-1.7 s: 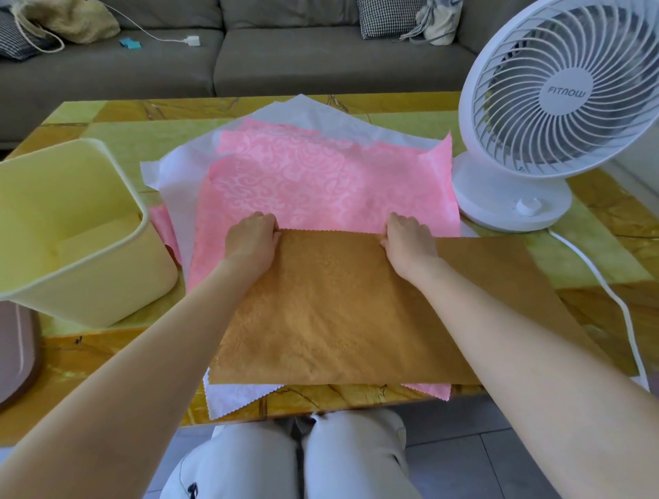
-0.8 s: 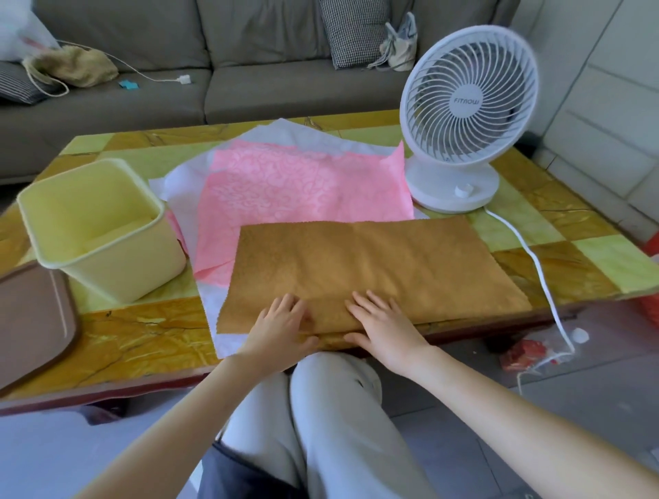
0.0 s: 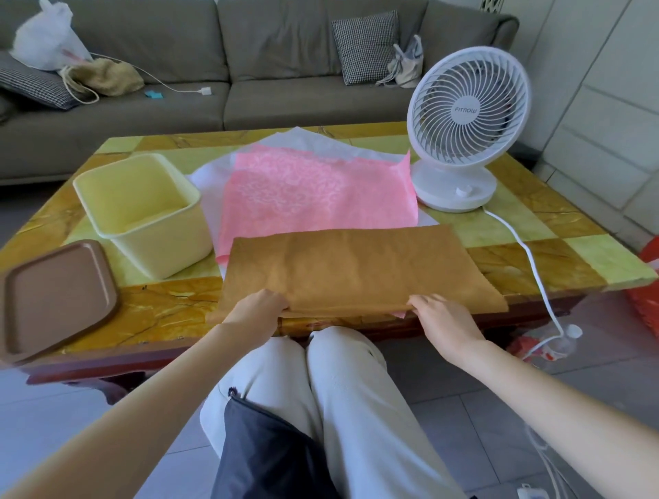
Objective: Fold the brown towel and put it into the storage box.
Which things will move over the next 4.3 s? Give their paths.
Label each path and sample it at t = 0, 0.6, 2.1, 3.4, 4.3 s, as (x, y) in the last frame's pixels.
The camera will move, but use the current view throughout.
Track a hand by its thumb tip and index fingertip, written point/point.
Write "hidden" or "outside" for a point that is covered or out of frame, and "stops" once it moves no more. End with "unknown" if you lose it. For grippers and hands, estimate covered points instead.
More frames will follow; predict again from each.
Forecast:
brown towel: (355, 272) (350, 257) (351, 253) (369, 240) (400, 247)
left hand: (265, 308)/(280, 314) (267, 238)/(274, 249) (274, 273)/(290, 260) (306, 224)/(307, 221) (334, 253)/(331, 231)
right hand: (424, 307)/(410, 304) (407, 228)/(413, 230) (339, 262)/(335, 247) (300, 200)/(301, 221) (396, 254)/(408, 246)

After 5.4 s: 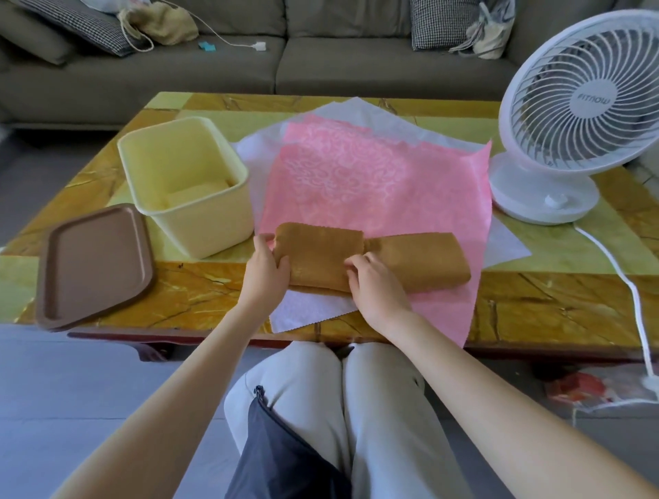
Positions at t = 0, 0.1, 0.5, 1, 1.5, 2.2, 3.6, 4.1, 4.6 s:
brown towel: (371, 258) (376, 256) (418, 235) (420, 248) (418, 254) (411, 246) (410, 285) (400, 249) (262, 147)
left hand: (283, 253)/(275, 233) (297, 237)/(288, 216) (449, 252)/(443, 234) (418, 267)/(415, 251) (405, 254)/(401, 240) (398, 278)/(387, 265) (372, 280)/(366, 260) (324, 288)/(327, 280) (188, 217)/(190, 188)
right hand: (350, 267)/(345, 256) (345, 259)/(343, 244) (454, 224)/(447, 238) (457, 247)/(459, 241) (456, 253)/(461, 258) (453, 243)/(455, 251) (422, 272)/(432, 243) (400, 214)/(408, 208) (279, 112)/(291, 132)

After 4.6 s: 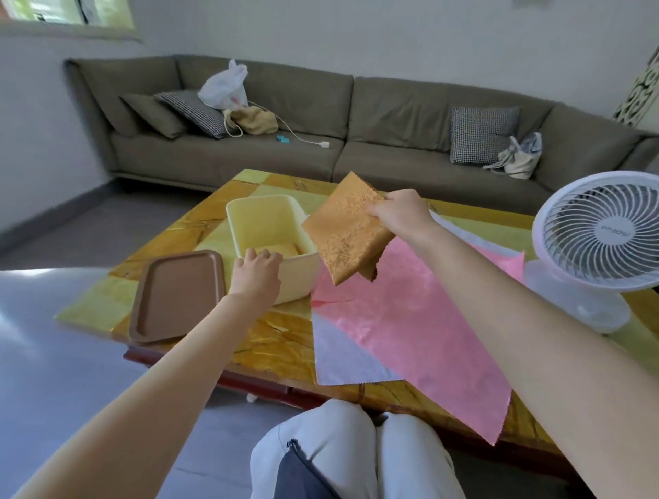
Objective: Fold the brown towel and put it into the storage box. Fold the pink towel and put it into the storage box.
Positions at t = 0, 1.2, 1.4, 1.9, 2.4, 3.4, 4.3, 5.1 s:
brown towel: (348, 228) (276, 252) (281, 269) stops
pink patterned towel: (412, 314) (412, 314) (412, 314) (412, 314) (412, 314) (431, 294) (462, 363) (468, 342)
left hand: (275, 270)/(279, 248) (243, 270)/(242, 269) (247, 269)/(245, 269) (298, 299)/(298, 284) (341, 342)/(344, 328) (365, 348)/(387, 335) (357, 378)/(364, 371) (372, 289)/(376, 300)
right hand: (368, 208)/(372, 221) (292, 244)/(298, 238) (310, 261)/(303, 260) (352, 296)/(352, 286) (389, 359)/(385, 344) (464, 372)/(458, 370) (597, 497)/outside (597, 337)/(587, 333)

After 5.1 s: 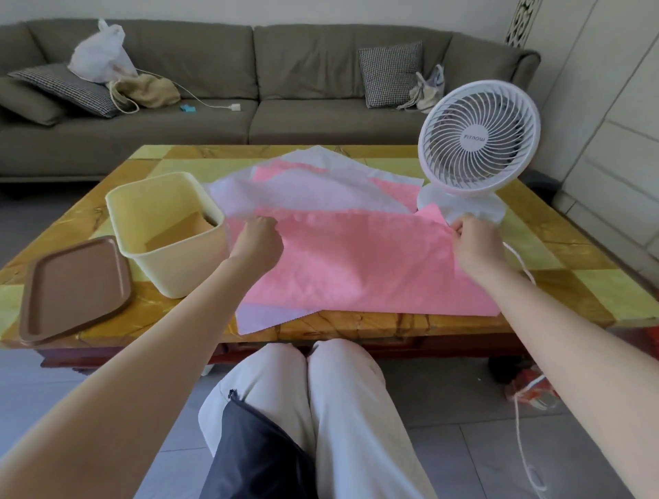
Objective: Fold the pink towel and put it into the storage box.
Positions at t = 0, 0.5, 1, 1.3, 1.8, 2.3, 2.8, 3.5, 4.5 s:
pink patterned towel: (362, 261) (351, 238) (352, 240) (349, 253) (351, 290) (358, 291) (358, 295) (360, 294) (351, 278)
left hand: (264, 233)/(271, 242) (293, 231)/(296, 205) (308, 274)/(316, 265) (306, 274)/(314, 270) (315, 318)/(314, 313) (358, 256)/(361, 246) (358, 249)/(356, 243) (348, 239)/(344, 240) (336, 304)/(338, 298)
right hand: (461, 231)/(455, 230) (410, 234)/(412, 208) (396, 278)/(392, 270) (404, 283)/(401, 283) (404, 321)/(404, 320) (455, 267)/(445, 254) (419, 255)/(428, 247) (420, 239)/(426, 243) (354, 320)/(353, 310)

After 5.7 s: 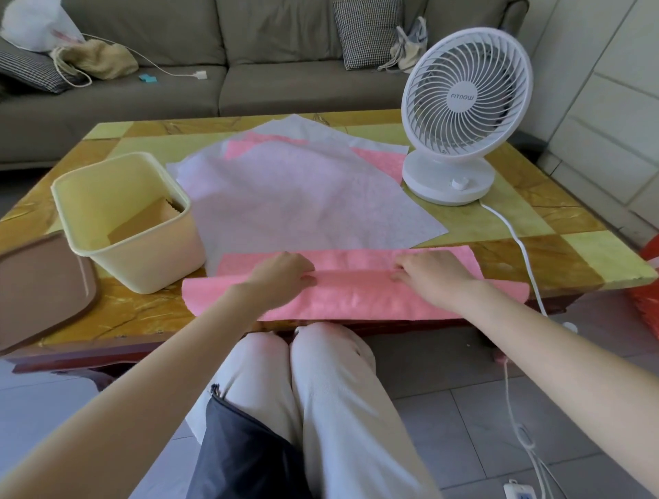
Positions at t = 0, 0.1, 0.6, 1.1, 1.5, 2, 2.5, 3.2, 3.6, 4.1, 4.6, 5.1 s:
pink patterned towel: (353, 286) (354, 281) (352, 276) (348, 273) (349, 269) (355, 273) (357, 271) (353, 270) (364, 267) (392, 262) (396, 264) (390, 264)
left hand: (314, 274)/(308, 283) (314, 256)/(312, 257) (313, 251)/(310, 248) (299, 245)/(304, 246) (302, 252)/(305, 251) (259, 284)/(259, 274) (232, 293)/(212, 273) (222, 291)/(209, 289) (277, 252)/(269, 244) (324, 273)/(323, 256) (327, 274)/(316, 251) (307, 253)/(313, 245)
right hand: (388, 269)/(404, 277) (391, 250)/(399, 254) (393, 245)/(391, 246) (389, 244)/(385, 243) (331, 261)/(326, 248) (333, 281)/(334, 261) (323, 280)/(319, 261) (303, 300)/(265, 282) (285, 234)/(274, 254) (364, 265)/(360, 274) (393, 271)/(411, 250) (382, 249)/(377, 248)

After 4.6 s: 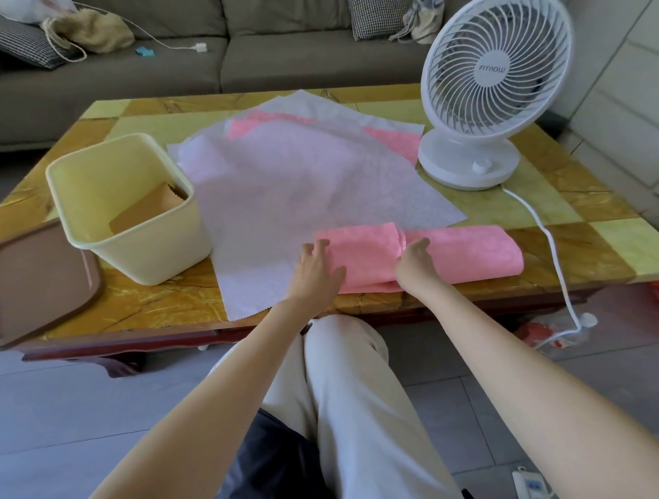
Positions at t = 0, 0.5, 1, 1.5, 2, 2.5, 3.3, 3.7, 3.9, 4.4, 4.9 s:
pink patterned towel: (414, 255) (408, 255) (363, 269) (360, 265) (341, 250) (364, 263) (371, 273) (369, 275) (368, 280) (375, 271) (309, 224)
left hand: (341, 266)/(328, 241) (319, 244)/(325, 234) (265, 273)/(268, 258) (277, 229)/(269, 221) (347, 234)/(344, 223) (330, 285)/(334, 261) (339, 276)/(339, 272) (338, 281)/(338, 272) (334, 285)/(327, 269) (315, 282)/(315, 269) (168, 231)/(160, 200)
right hand: (410, 262)/(429, 240) (400, 240)/(393, 238) (358, 278)/(347, 255) (322, 281)/(317, 270) (354, 233)/(347, 254) (403, 264)/(410, 274) (404, 295)/(420, 283) (378, 266)/(384, 236) (376, 275)/(388, 238) (385, 251)/(404, 246) (315, 187)/(329, 198)

